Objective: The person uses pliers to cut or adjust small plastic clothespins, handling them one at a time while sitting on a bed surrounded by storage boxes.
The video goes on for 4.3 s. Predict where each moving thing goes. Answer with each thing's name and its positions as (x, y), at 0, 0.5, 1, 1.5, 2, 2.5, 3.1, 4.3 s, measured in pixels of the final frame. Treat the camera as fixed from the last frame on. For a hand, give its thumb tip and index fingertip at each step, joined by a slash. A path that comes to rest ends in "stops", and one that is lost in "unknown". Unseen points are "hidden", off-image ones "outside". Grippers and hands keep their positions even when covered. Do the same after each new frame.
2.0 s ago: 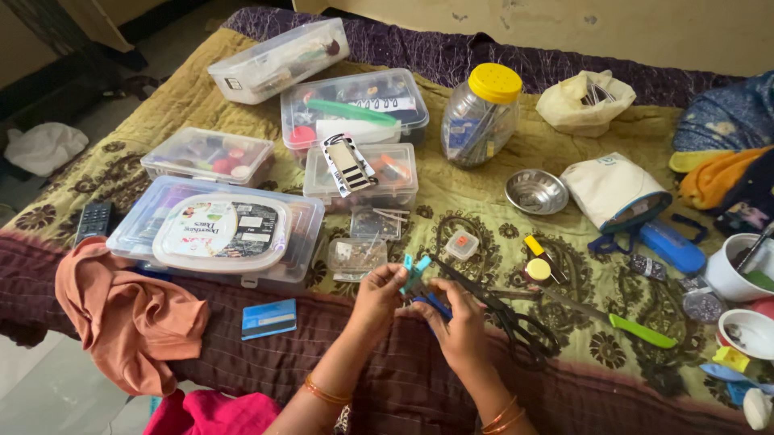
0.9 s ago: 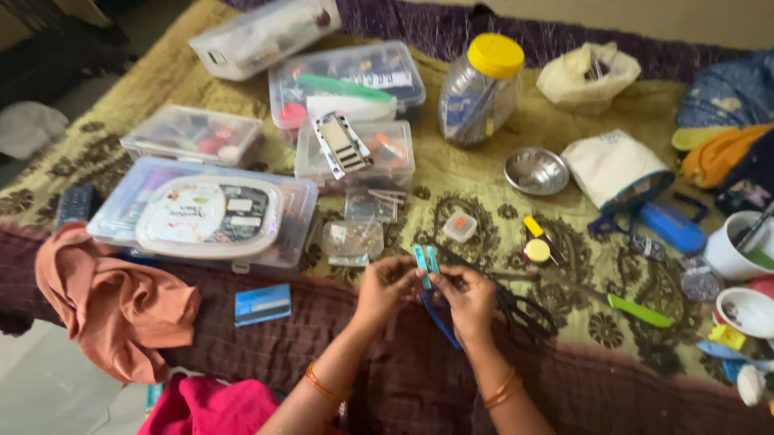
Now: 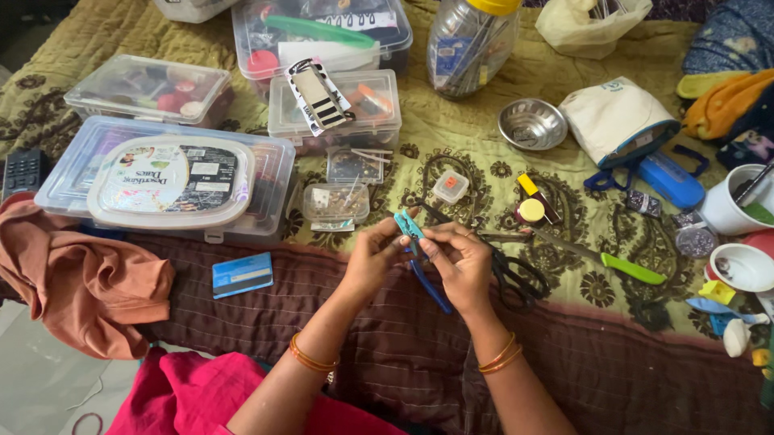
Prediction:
left hand: (407, 240)/(414, 215) (411, 242)/(414, 209) (408, 247)/(412, 209) (404, 235)/(401, 205) (402, 237)/(400, 204) (405, 234)/(408, 201) (407, 239)/(411, 205) (397, 245)/(399, 223)

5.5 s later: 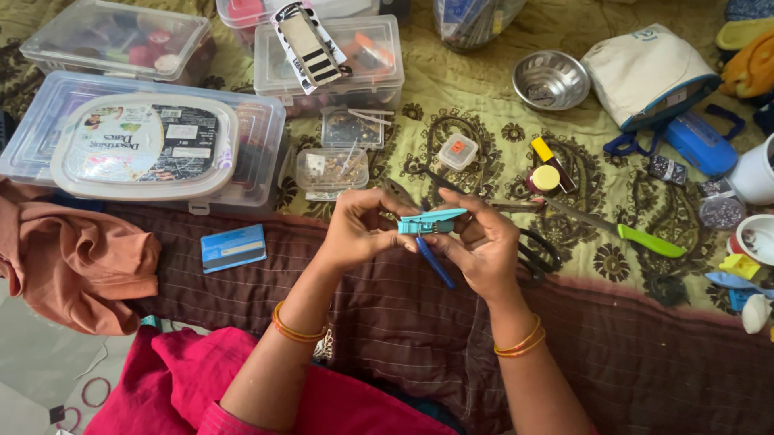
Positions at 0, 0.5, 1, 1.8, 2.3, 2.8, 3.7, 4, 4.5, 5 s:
turquoise plastic clothespin: (429, 222) (420, 203) (410, 211) (423, 215) (430, 215) (428, 216) (418, 216) stops
pink plastic clothespin: hidden hidden (462, 229) (464, 198) (449, 208) (442, 216) (458, 213) (461, 213) (458, 222) (470, 205)
left hand: (411, 236)/(411, 217) (407, 211)/(405, 200) (399, 210)/(394, 203) (413, 215)/(413, 205) (427, 220)/(424, 203) (425, 226)/(425, 208) (401, 216)/(402, 191) (406, 216)/(404, 191) (404, 222)/(409, 199) (420, 229)/(415, 196)
right hand: (433, 234)/(444, 191) (422, 219)/(435, 184) (511, 230)/(519, 215) (485, 211)/(465, 185) (477, 205)/(451, 193) (468, 211)/(447, 200) (472, 209)/(462, 194) (478, 206)/(465, 195) (466, 216)/(461, 196) (434, 227)/(432, 217)

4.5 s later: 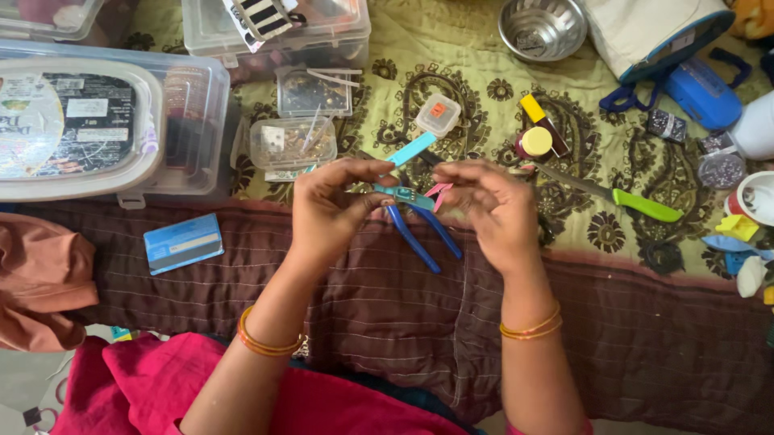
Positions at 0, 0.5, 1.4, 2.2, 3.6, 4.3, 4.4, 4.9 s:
turquoise plastic clothespin: (400, 191) (397, 185) (395, 171) (391, 163) (409, 179) (406, 179) (408, 180) (358, 156)
pink plastic clothespin: (440, 193) (447, 177) stops
blue-handled pliers: (398, 209) (398, 209) (398, 209) (398, 209) (398, 209) (398, 209) (398, 209) (379, 195)
left hand: (380, 196)/(385, 171) (399, 203)/(391, 167) (390, 190)/(387, 151) (366, 163)/(369, 159) (379, 172)/(378, 168) (382, 185)/(385, 179) (391, 192)/(394, 167) (355, 152)/(356, 146)
right hand: (450, 187)/(444, 165) (414, 200)/(412, 189) (401, 200)/(414, 190) (410, 189)/(402, 174) (419, 186)/(426, 148) (418, 189)/(416, 162) (421, 185)/(416, 164) (392, 213)/(405, 193)

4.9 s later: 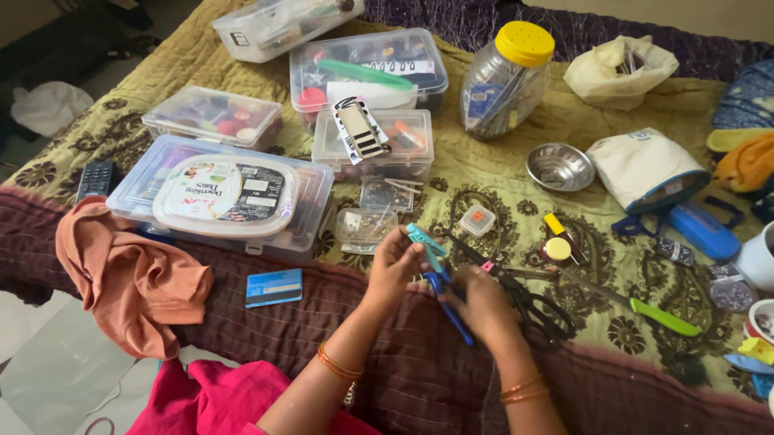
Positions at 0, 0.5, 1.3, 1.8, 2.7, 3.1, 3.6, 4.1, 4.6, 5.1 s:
turquoise plastic clothespin: (424, 244) (413, 250) (387, 230) (385, 219) (387, 217) (391, 221) (396, 244) (391, 243) (395, 234) (387, 234)
blue-handled pliers: (434, 278) (439, 271) (440, 257) (427, 266) (422, 267) (429, 273) (433, 281) (437, 276) (432, 278) (429, 275)
left hand: (423, 241)/(424, 237) (397, 241)/(409, 243) (372, 224)/(378, 221) (368, 219)/(376, 220) (370, 218)/(375, 224) (383, 225)/(380, 220) (379, 251)/(388, 238) (396, 242)/(397, 235) (393, 238)/(404, 233) (386, 224)/(395, 232)
right hand: (442, 296)/(454, 283) (444, 294)/(453, 286) (445, 303)/(444, 281) (443, 310)/(444, 288) (437, 312)/(437, 290) (447, 315)/(445, 283) (454, 326)/(451, 298) (458, 316)/(454, 297) (450, 319)/(450, 300) (449, 318)/(448, 299)

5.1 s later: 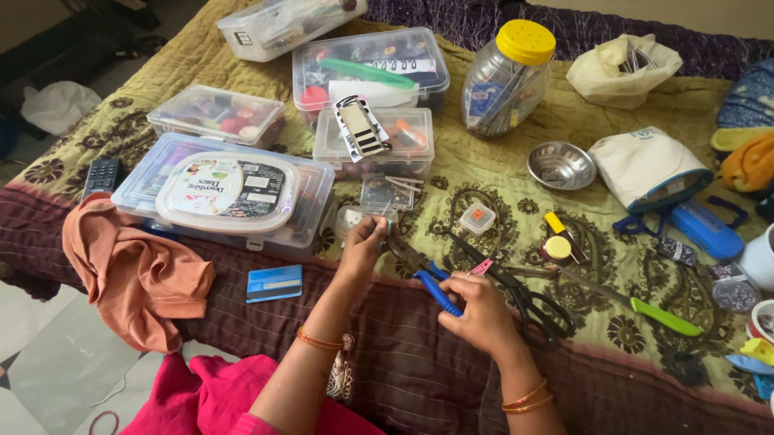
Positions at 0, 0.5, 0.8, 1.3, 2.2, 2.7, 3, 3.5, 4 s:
left hand: (384, 220)/(393, 228) (379, 222)/(387, 223) (384, 225)/(393, 226) (366, 216)/(379, 217) (382, 219)/(388, 223) (382, 219)/(391, 227) (370, 219)/(383, 223) (367, 216)/(379, 219) (374, 216)/(385, 225)
right hand: (445, 312)/(444, 293) (444, 313)/(443, 294) (444, 314)/(442, 293) (433, 313)/(435, 294) (436, 313)/(439, 295) (436, 314)/(437, 297) (431, 317)/(434, 299) (426, 317)/(432, 302) (425, 325)/(429, 296)

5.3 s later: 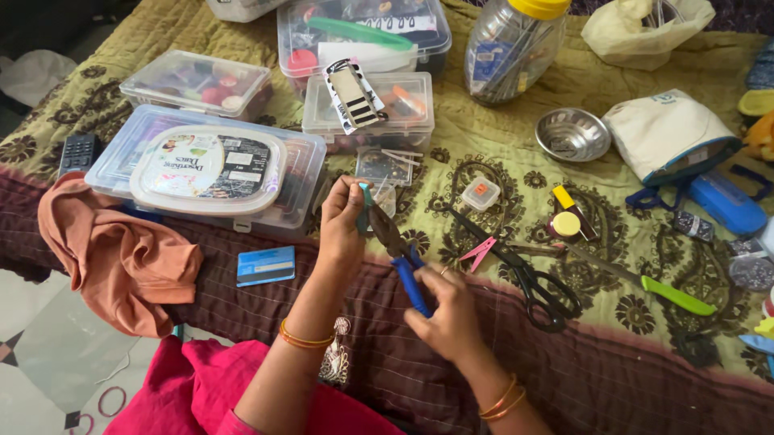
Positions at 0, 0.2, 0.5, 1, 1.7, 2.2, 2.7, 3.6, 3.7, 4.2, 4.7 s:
blue-handled pliers: (404, 257) (410, 254) (414, 256) (412, 260) (411, 251) (411, 256) (419, 251) (405, 254) (401, 255) (406, 255) (410, 252)
left hand: (356, 184)/(366, 190) (370, 189)/(374, 195) (376, 192)/(378, 197) (376, 194)/(379, 203) (367, 191)/(374, 198) (374, 197)/(379, 204) (358, 185)/(365, 197) (355, 181)/(366, 189) (355, 185)/(367, 192) (347, 181)/(359, 185) (370, 190)/(379, 195)
right hand: (410, 308)/(418, 277) (422, 309)/(428, 275) (426, 306)/(430, 277) (427, 308)/(428, 281) (422, 291)/(429, 261) (423, 303)/(424, 267) (419, 290)/(427, 267) (418, 305)/(419, 278) (415, 305)/(418, 281) (418, 302)/(417, 276) (421, 297)/(422, 270)

